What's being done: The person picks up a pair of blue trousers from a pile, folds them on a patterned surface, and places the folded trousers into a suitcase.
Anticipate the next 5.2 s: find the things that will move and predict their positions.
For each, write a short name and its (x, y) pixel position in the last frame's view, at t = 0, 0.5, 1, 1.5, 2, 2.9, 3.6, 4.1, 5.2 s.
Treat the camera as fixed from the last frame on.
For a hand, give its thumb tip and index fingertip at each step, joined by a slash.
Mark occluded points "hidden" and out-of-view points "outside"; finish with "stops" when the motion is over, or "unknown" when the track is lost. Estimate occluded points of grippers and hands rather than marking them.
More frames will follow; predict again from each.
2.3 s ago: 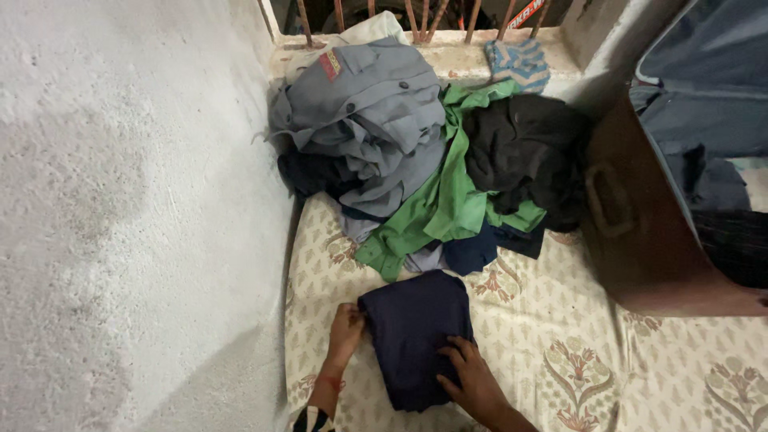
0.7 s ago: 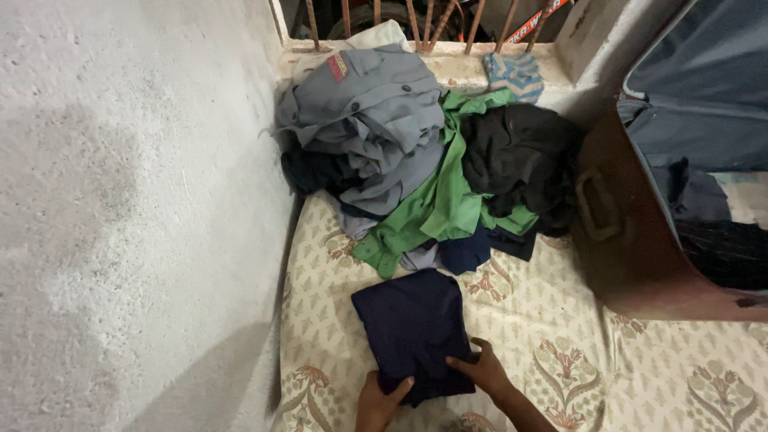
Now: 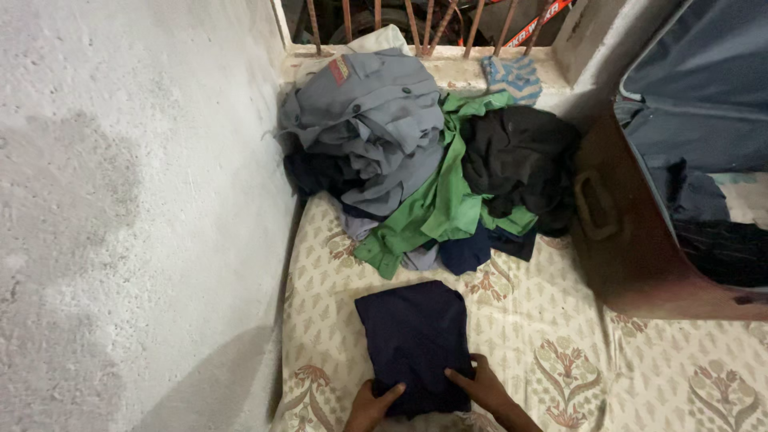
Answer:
folded navy blue trousers: (415, 347) (415, 348) (412, 343) (414, 346) (449, 344) (728, 376) outside outside (702, 153)
left hand: (404, 382)/(384, 377) (391, 345)/(386, 354) (393, 337)/(391, 338) (394, 343)/(390, 346) (410, 347)/(406, 349) (614, 369)/(597, 354) (657, 313)/(639, 301) (736, 254)/(693, 238) (637, 165)/(620, 145)
right hand: (446, 369)/(470, 353) (435, 353)/(453, 307) (429, 348)/(425, 320) (439, 356)/(432, 326) (474, 362)/(476, 327) (738, 395)/(734, 352) outside outside (680, 176)/(675, 147)

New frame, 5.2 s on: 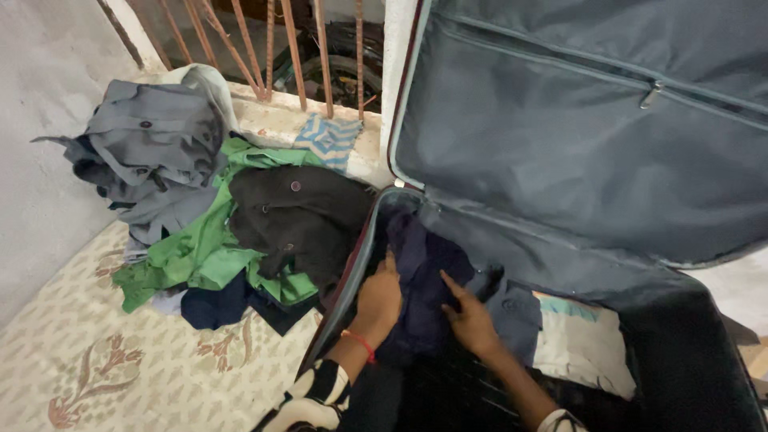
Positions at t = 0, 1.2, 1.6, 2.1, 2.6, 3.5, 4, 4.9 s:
folded navy blue trousers: (422, 288) (414, 293) (409, 289) (400, 288) stops
left hand: (392, 281)/(385, 254) (393, 282)/(396, 253) (394, 276)/(374, 249) (396, 286)/(377, 258) (388, 330)/(380, 299) (383, 381)/(373, 356) (385, 373)/(368, 358) outside/(356, 402)
right hand: (443, 309)/(445, 273) (423, 307)/(435, 278) (402, 299)/(427, 267) (403, 307)/(426, 271) (402, 366)/(404, 321) (405, 391)/(419, 358) (415, 382)/(424, 385) (414, 405)/(424, 394)

